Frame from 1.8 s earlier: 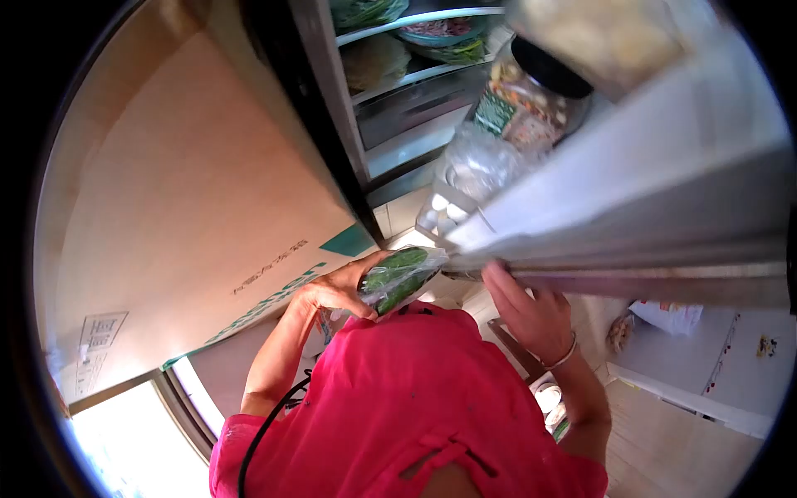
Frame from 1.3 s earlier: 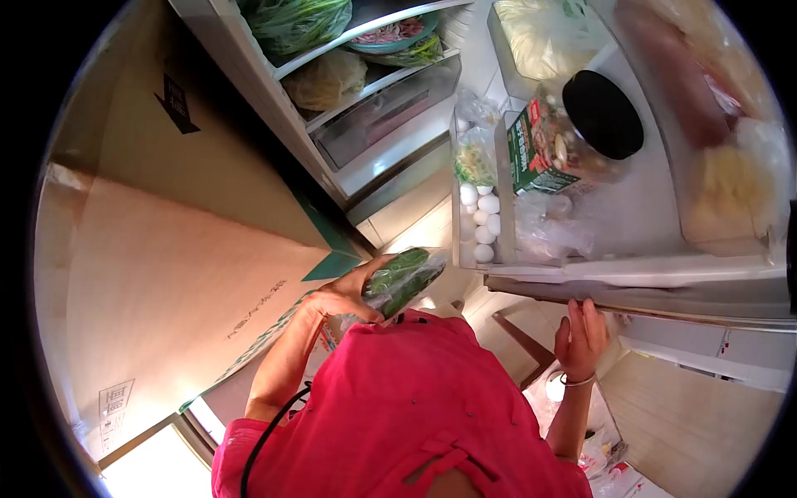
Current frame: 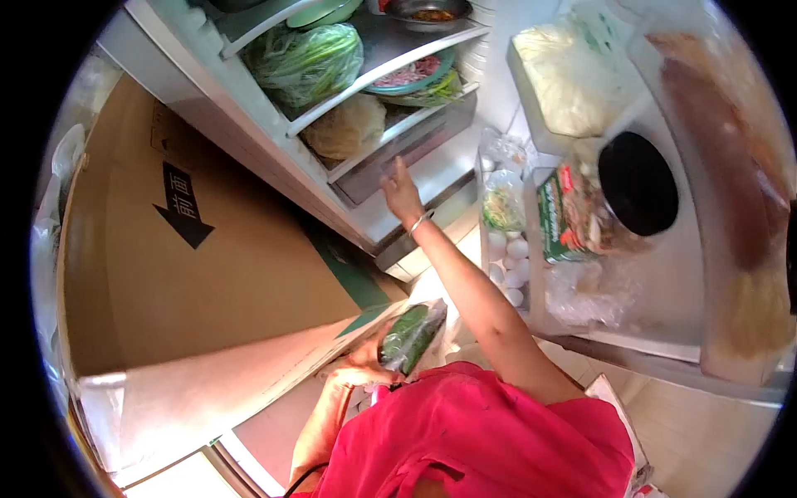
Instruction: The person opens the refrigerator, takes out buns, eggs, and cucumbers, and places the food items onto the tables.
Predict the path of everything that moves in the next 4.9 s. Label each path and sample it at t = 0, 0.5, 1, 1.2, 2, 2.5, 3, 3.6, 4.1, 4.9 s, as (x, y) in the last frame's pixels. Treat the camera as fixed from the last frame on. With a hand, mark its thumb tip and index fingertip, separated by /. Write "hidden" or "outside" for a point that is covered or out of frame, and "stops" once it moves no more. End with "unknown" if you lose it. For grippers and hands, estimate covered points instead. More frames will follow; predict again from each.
plastic bag of cucumbers: (411, 336) (414, 347) (413, 358) (409, 354) (412, 353) (488, 333) (622, 357) (664, 392) (689, 357) (685, 401)
refrigerator door: (629, 212) (633, 227) (619, 211) (570, 150) (410, 83) (400, 77) (400, 77) hidden hidden hidden
clear crisper drawer: (406, 149) (399, 166) (399, 166) (399, 166) hidden hidden hidden hidden hidden hidden
round white spiral bun: hidden (587, 414) (587, 414) (587, 414) (587, 414) (587, 414) (587, 414) (584, 420) (593, 423) (606, 429)
left hand: (403, 380)/(399, 317) (404, 390)/(408, 329) (398, 397)/(412, 341) (399, 391)/(405, 337) (401, 392)/(405, 336) (463, 357)/(480, 315) (613, 363)/(621, 344) (667, 391)/(662, 389) (696, 347)/(687, 357) (695, 390)/(682, 401)
right hand: (383, 179)/(395, 159) (536, 347)/(539, 348) (480, 331)/(491, 318) (452, 315)/(471, 295) (383, 261)/(412, 261) (568, 326)/(568, 325) (589, 432)/(578, 442) (590, 426)/(573, 434) (599, 430)/(582, 429) (604, 440)/(600, 436)

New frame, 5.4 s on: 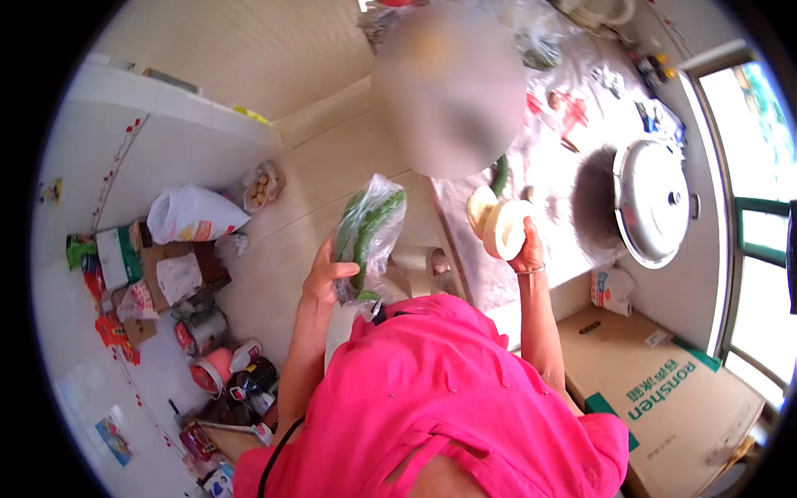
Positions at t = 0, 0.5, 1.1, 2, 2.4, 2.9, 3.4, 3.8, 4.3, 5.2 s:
plastic bag of cucumbers: (369, 237) (218, 185) (169, 120) (182, 34) (177, 28) (164, 24) (141, 48) (137, 61) (139, 70) (133, 65)
round white spiral bun: (506, 230) (342, 152) (192, 52) outside outside outside (164, 21) (154, 41) (146, 55) (144, 50)
round pale yellow bun: (482, 210) (325, 146) outside outside outside outside (161, 26) (153, 45) (145, 58) (143, 52)
beige door curtain: (261, 56) (261, 56) outside outside outside hidden hidden hidden hidden hidden
left hand: (354, 267)/(365, 222) (217, 216)/(231, 173) (171, 134)/(176, 121) (183, 40)/(184, 41) (178, 33)/(180, 34) (166, 25)/(164, 30) (144, 45)/(141, 53) (142, 58)/(135, 68) (145, 67)/(137, 75) (140, 58)/(134, 62)
right hand: (526, 217)/(506, 207) (360, 132)/(348, 136) (196, 43)/(197, 49) outside outside outside (165, 18)/(166, 21) (155, 40)/(157, 42) (148, 58)/(150, 58) (153, 44)/(153, 45)

